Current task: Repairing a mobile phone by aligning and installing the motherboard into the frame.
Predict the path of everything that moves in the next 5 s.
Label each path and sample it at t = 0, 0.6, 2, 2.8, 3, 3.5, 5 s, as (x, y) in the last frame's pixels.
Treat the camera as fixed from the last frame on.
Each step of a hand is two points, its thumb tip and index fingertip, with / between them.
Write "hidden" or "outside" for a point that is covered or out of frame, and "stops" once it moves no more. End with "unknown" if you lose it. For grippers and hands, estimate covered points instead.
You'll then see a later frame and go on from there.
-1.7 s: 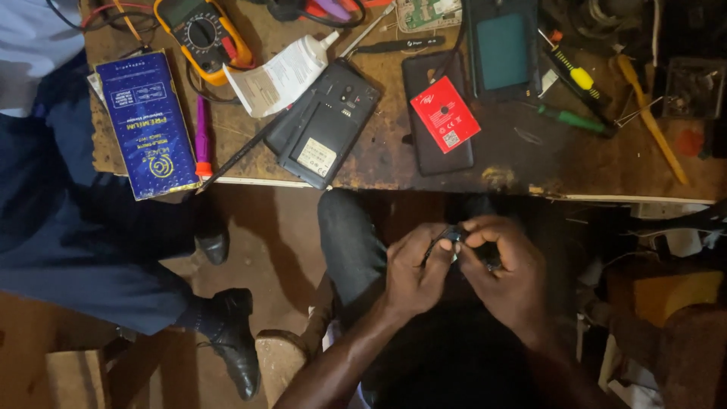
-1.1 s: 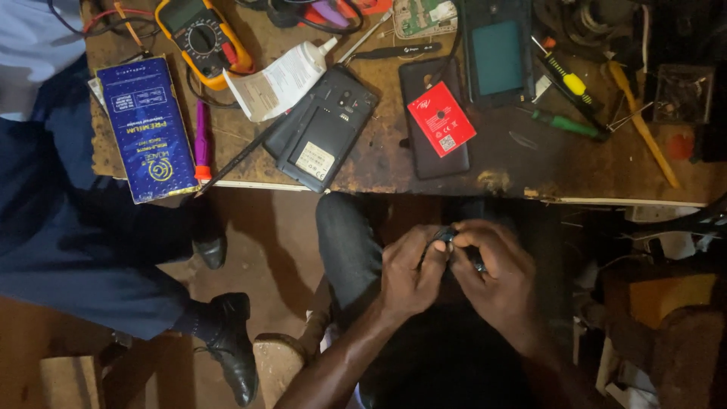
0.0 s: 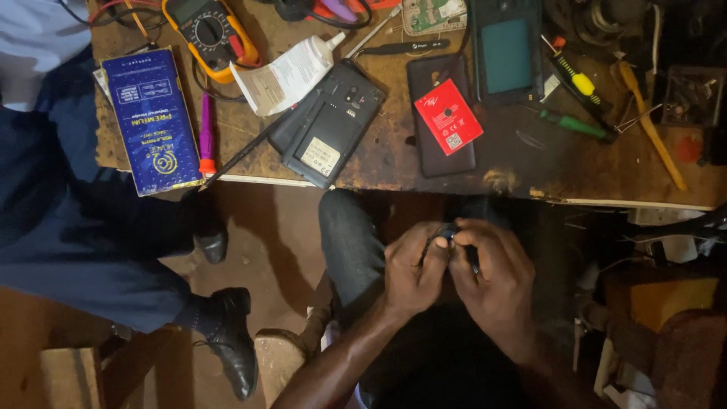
opened phone with blue motherboard: (460, 254) (460, 266) (461, 276) (465, 280) (464, 280) (460, 261) (462, 276)
right hand: (456, 247)/(457, 239) (468, 258)/(468, 237) (462, 249)/(468, 238) (475, 244)/(466, 236) (469, 252)/(468, 243) (464, 253)/(468, 249) (465, 244)/(461, 231)

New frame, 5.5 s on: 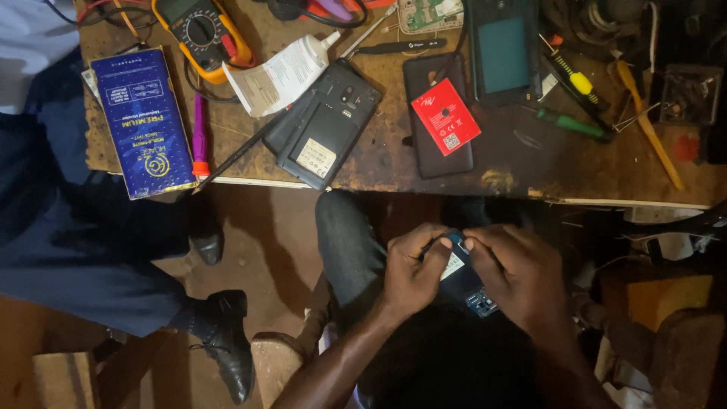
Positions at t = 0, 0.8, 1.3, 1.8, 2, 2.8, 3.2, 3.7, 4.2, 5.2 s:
opened phone with blue motherboard: (465, 277) (467, 281) (468, 280) (460, 268) (454, 257) stops
black tweezers: (576, 94) (576, 94) (576, 94) (567, 82) hidden hidden hidden hidden hidden hidden
left hand: (449, 238)/(458, 242) (452, 238)/(458, 244) (448, 234)/(454, 242) (432, 222)/(438, 230) (418, 213)/(428, 218) (418, 218)/(427, 219) (423, 220)/(431, 221) (425, 222)/(433, 228) stops
right hand: (470, 244)/(466, 236) (474, 250)/(466, 238) (513, 200)/(508, 185) (574, 98)/(577, 85) (578, 93)/(578, 82) (481, 272)/(483, 252) (478, 266)/(481, 248) stops

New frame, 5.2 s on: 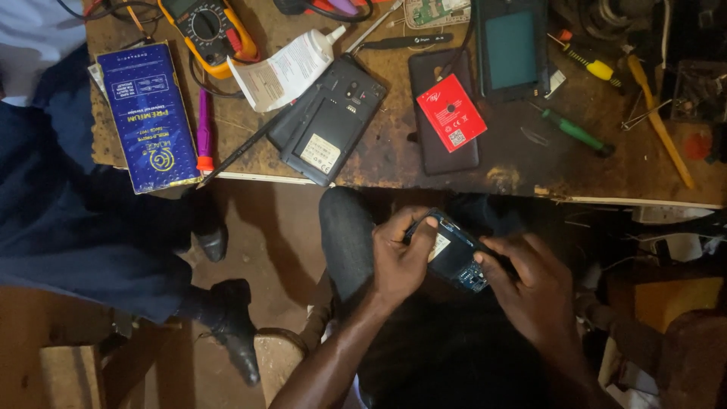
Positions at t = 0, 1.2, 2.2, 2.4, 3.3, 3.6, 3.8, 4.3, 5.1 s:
opened phone with blue motherboard: (453, 252) (456, 257) (426, 303) stops
black tweezers: hidden hidden (485, 247) (476, 251) (469, 258) (468, 260) (467, 261) (463, 263) (471, 261)
left hand: (432, 220)/(440, 223) (435, 221)/(442, 224) (448, 257)/(452, 260) (450, 258)/(455, 261) (450, 262)/(458, 264) stops
right hand: (480, 257)/(484, 240) (482, 256)/(484, 238) (496, 256)/(479, 237) (482, 260)/(473, 246) (474, 261)/(470, 252) (478, 266)/(467, 254) (475, 267)/(467, 255) (467, 266)/(471, 260) (489, 267)/(480, 253)

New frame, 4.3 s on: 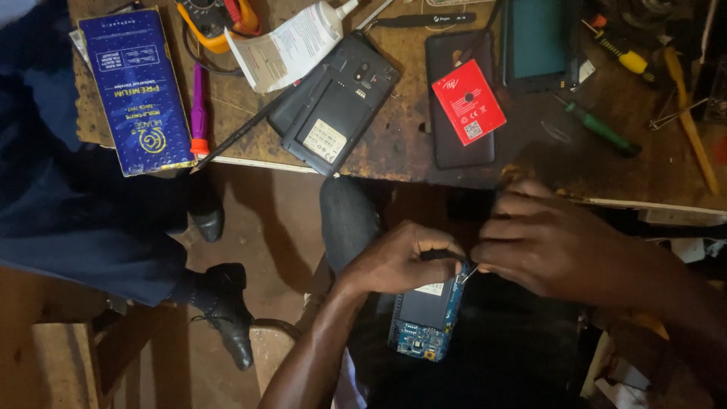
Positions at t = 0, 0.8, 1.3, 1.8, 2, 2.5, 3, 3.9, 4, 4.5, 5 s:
opened phone with blue motherboard: (427, 307) (428, 305) (443, 275) (446, 268) (442, 262) (446, 263) (448, 262) (448, 244) stops
black tweezers: (477, 268) (483, 265) (573, 142) (604, 149) stops
left hand: (459, 268)/(470, 267) (459, 265)/(470, 265) (443, 221)/(452, 219) (447, 218)/(452, 216) (444, 215)/(449, 218) (449, 214)/(454, 219) (447, 214)/(454, 220) (451, 224)/(457, 220) stops
right hand: (477, 268)/(481, 261) (499, 268)/(490, 253) (580, 160)/(582, 146) (462, 238)/(458, 225) (457, 231)/(456, 219) (462, 231)/(459, 215) (468, 231)/(461, 221) (458, 238)/(466, 233) stops

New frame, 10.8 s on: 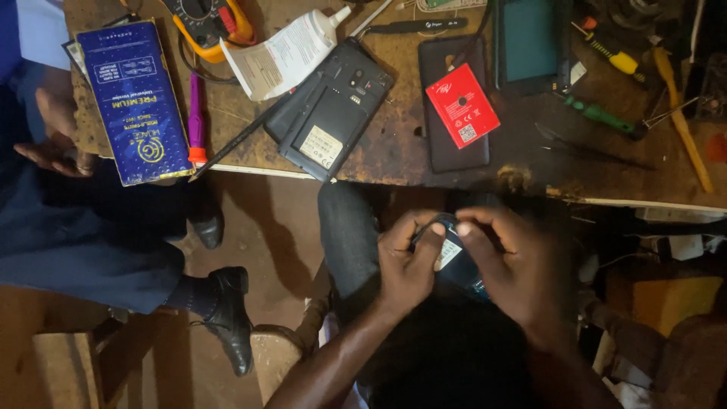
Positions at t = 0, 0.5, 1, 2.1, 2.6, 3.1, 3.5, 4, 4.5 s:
opened phone with blue motherboard: (453, 257) (472, 255) (468, 250) (419, 203) (410, 195) (414, 196) (423, 170) (441, 104) (443, 99)
small black phone component: (462, 101) (462, 101) (462, 101) (462, 101) (465, 135) (468, 173) (503, 153) (536, 151) (547, 172)
left hand: (442, 224)/(451, 224) (426, 208)/(435, 204) (416, 205)/(421, 207) (402, 201)/(407, 178) (392, 201)/(401, 177) (397, 203)/(408, 175) (405, 170)/(401, 135) (436, 109)/(415, 73) (437, 101)/(411, 66)

